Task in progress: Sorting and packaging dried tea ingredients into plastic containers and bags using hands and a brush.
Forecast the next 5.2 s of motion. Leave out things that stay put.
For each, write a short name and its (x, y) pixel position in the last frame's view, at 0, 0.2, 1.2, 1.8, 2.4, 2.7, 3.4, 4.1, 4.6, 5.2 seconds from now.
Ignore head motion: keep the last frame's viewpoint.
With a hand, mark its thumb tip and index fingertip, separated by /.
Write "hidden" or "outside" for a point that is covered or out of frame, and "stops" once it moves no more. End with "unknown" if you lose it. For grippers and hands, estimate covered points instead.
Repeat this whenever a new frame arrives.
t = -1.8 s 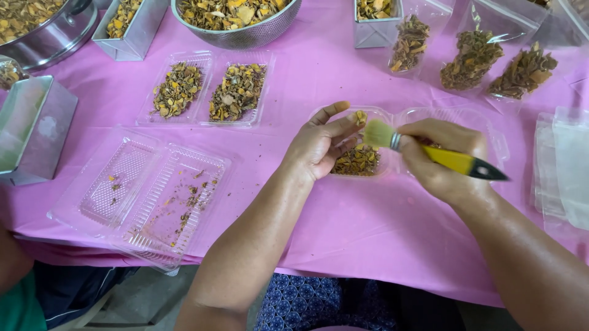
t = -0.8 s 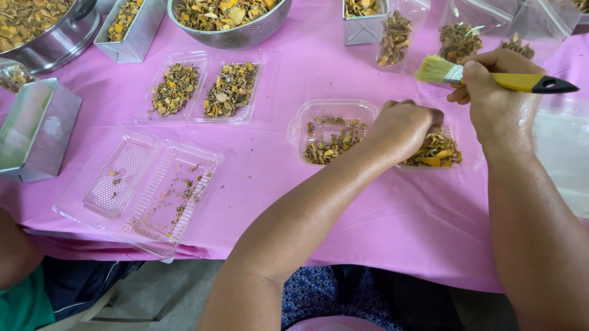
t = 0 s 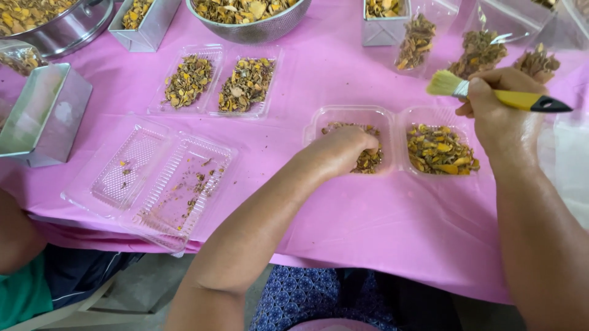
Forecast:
yellow-handled paintbrush: (499, 96) (498, 96) (489, 103) (484, 104) (470, 115) (456, 126) (431, 140) (428, 149) (462, 134) (438, 142)
dried brown tea piece: hidden hidden hidden hidden (351, 139) (366, 130) (362, 126) (358, 122) (360, 120) (363, 121)
left hand: (344, 156)/(371, 162) (366, 168)/(373, 156) (355, 148)/(341, 145) (350, 168)/(356, 165) (350, 146)/(355, 147) (361, 140)/(367, 129) (360, 128)/(361, 122) (357, 123)/(359, 119) (357, 118)/(361, 113) (360, 126)/(364, 113)
right hand: (475, 81)/(467, 84) (475, 84)/(466, 85) (466, 88)/(459, 89) (460, 90)/(451, 89) (439, 98)/(433, 96) (425, 110)/(418, 107) (402, 139)/(392, 140) (394, 146)/(386, 141) (426, 117)/(416, 114) (405, 141)/(396, 141)

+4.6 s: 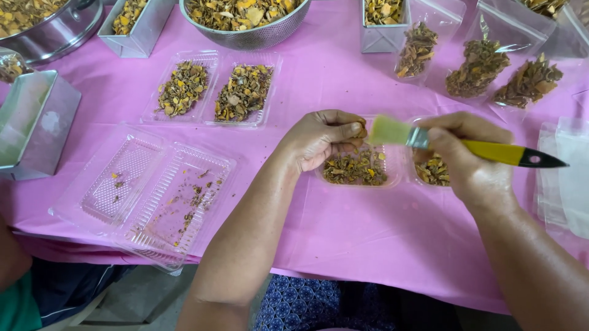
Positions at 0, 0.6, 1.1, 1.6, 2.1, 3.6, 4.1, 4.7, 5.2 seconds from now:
yellow-handled paintbrush: (467, 147) (441, 154) (472, 135) (440, 138) (442, 136) (505, 111) (472, 128) (450, 152) (447, 148)
dried brown tea piece: hidden hidden hidden hidden hidden hidden (358, 151) (363, 146) (361, 138)
left hand: (357, 128)/(361, 122) (361, 136)/(364, 123) (362, 132)/(367, 124) (363, 138)/(372, 131) (362, 132)/(373, 131) (344, 147)/(340, 146) (356, 156)/(364, 149) (361, 147)/(363, 141) (359, 146)/(367, 133)
right hand: (430, 129)/(419, 126) (408, 152)/(398, 152) (442, 117)/(431, 113) (410, 134)/(402, 135) (409, 144)/(399, 140) (480, 95)/(468, 95) (442, 113)/(431, 109) (414, 147)/(405, 147) (414, 133)/(407, 128)

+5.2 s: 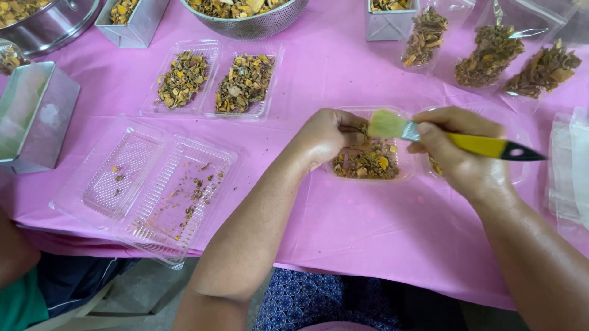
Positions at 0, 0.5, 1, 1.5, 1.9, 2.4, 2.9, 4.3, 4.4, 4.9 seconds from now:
yellow-handled paintbrush: (456, 142) (436, 156) (460, 147) (452, 144) (473, 130) (455, 134) (563, 93) (486, 124) (479, 129) (465, 135)
dried brown tea piece: (365, 131) (367, 129) (367, 127) (369, 133) (368, 136) (365, 141) (436, 129) hidden hidden hidden
left hand: (363, 140)/(371, 126) (358, 142)/(370, 115) (363, 136)/(364, 106) (367, 139)/(369, 105) (364, 140)/(375, 102) (365, 139)/(384, 92) (437, 104)/(450, 92) (371, 136)/(377, 130) (368, 132)/(371, 128) (372, 131)/(372, 124)
right hand: (421, 125)/(414, 121) (405, 150)/(395, 149) (423, 131)/(415, 127) (418, 131)/(412, 124) (438, 114)/(429, 111) (420, 134)/(411, 132) (536, 65)/(524, 64) (448, 109)/(438, 109) (445, 113)/(437, 107) (430, 118)/(420, 117)

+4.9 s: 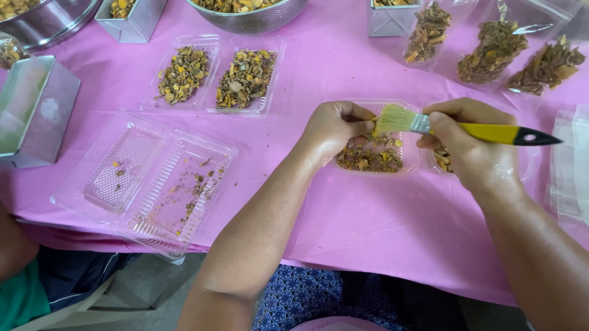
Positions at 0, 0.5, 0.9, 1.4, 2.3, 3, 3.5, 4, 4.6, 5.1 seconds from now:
yellow-handled paintbrush: (467, 131) (481, 124) (483, 125) (454, 134) (546, 88) (534, 91) (450, 135) (440, 141) (534, 98) (557, 82)
dried brown tea piece: hidden hidden hidden hidden hidden hidden (367, 124) (366, 122) (382, 113) hidden
left hand: (373, 127)/(373, 120) (372, 130)/(376, 124) (364, 133)/(381, 125) (368, 125)/(376, 117) (478, 135)/(465, 140) (361, 152)/(368, 152) (368, 127)/(373, 123) (366, 126)/(370, 92) (379, 111)/(390, 88) (417, 135)/(399, 143)
right hand: (433, 114)/(422, 112) (444, 110)/(434, 110) (445, 112)/(434, 111) (418, 128)/(411, 126) (517, 72)/(504, 77) (504, 74)/(490, 78) (414, 124)/(412, 114) (411, 139)/(401, 134) (494, 74)/(489, 76) (532, 63)/(520, 65)

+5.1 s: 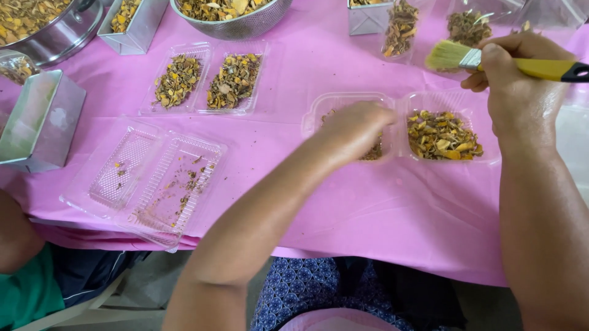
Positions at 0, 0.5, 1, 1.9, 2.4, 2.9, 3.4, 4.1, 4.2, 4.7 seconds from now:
yellow-handled paintbrush: (515, 65) (493, 75) (431, 117) (440, 101) (454, 93) (439, 98) (507, 67) (489, 75) (483, 77) (443, 108)
dried brown tea piece: hidden hidden (349, 119) (355, 118) (347, 116) (351, 112) (404, 113) hidden hidden hidden
left hand: (391, 124)/(375, 133) (334, 144)/(343, 135) (344, 126)/(355, 124) (355, 122)/(358, 115) (334, 123)/(348, 121) (346, 116)/(348, 109) (399, 114)/(391, 115) (341, 146)/(343, 140) (347, 130)/(345, 138) (344, 114)/(355, 99)
right hand: (490, 48)/(481, 52) (465, 59)/(455, 61) (398, 105)/(393, 99) (405, 95)/(395, 98) (421, 89)/(412, 92) (408, 89)/(399, 91) (478, 56)/(472, 61) (456, 63)/(449, 67) (452, 67)/(446, 70) (412, 89)/(406, 87)

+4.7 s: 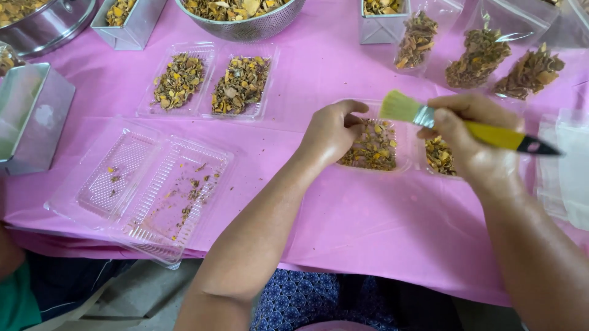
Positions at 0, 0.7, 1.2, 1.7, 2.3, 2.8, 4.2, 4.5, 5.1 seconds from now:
yellow-handled paintbrush: (470, 129) (450, 138) (496, 107) (541, 92) (511, 102) (435, 144) hidden (522, 93) (510, 94)
dried brown tea piece: (363, 125) (368, 120) (375, 112) hidden hidden hidden hidden hidden hidden
left hand: (357, 126)/(368, 111) (366, 120)/(359, 87) (372, 111)/(375, 92) (449, 135)/(462, 134) (365, 149)/(371, 155) (366, 118)/(373, 111) (384, 119)/(407, 83) (416, 135)/(425, 136) (338, 151)/(349, 154)
right hand: (438, 108)/(431, 104) (420, 127)/(412, 120) (462, 93)/(452, 92) (515, 72)/(505, 75) (483, 86)/(470, 86) (410, 131)/(400, 129) unknown

